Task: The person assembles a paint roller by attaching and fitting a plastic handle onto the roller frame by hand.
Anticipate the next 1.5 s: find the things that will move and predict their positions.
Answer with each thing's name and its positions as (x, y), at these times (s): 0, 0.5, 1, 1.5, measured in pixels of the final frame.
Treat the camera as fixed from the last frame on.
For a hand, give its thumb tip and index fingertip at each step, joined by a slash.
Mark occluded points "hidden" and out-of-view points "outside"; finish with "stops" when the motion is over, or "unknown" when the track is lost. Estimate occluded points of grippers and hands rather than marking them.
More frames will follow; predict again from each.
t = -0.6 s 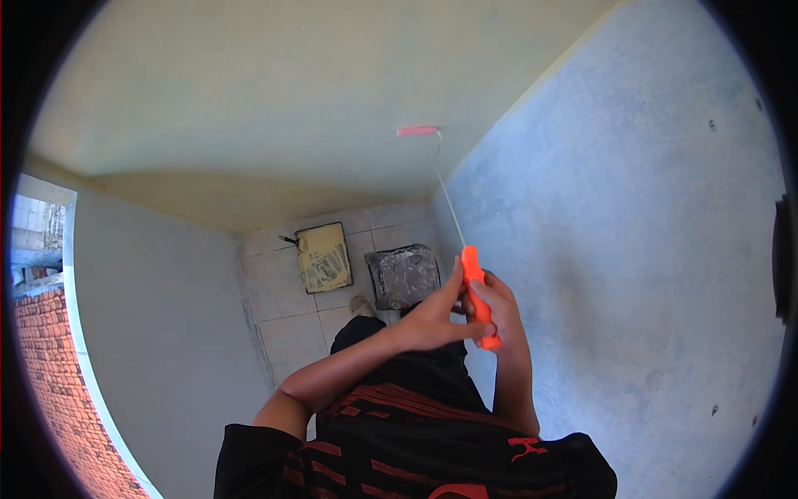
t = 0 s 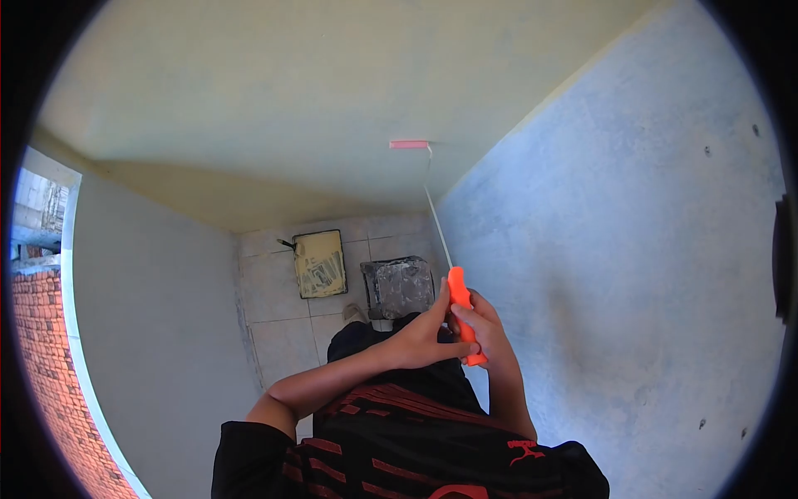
small paint roller with orange handle: (450, 262) (400, 239) (405, 266) (388, 258)
left hand: (474, 347)/(446, 277) (424, 287)/(421, 261) (427, 371)/(410, 287) (376, 281)/(381, 276)
right hand: (457, 299)/(449, 296) (411, 263)/(408, 266) (417, 320)/(412, 306) (391, 274)/(392, 279)

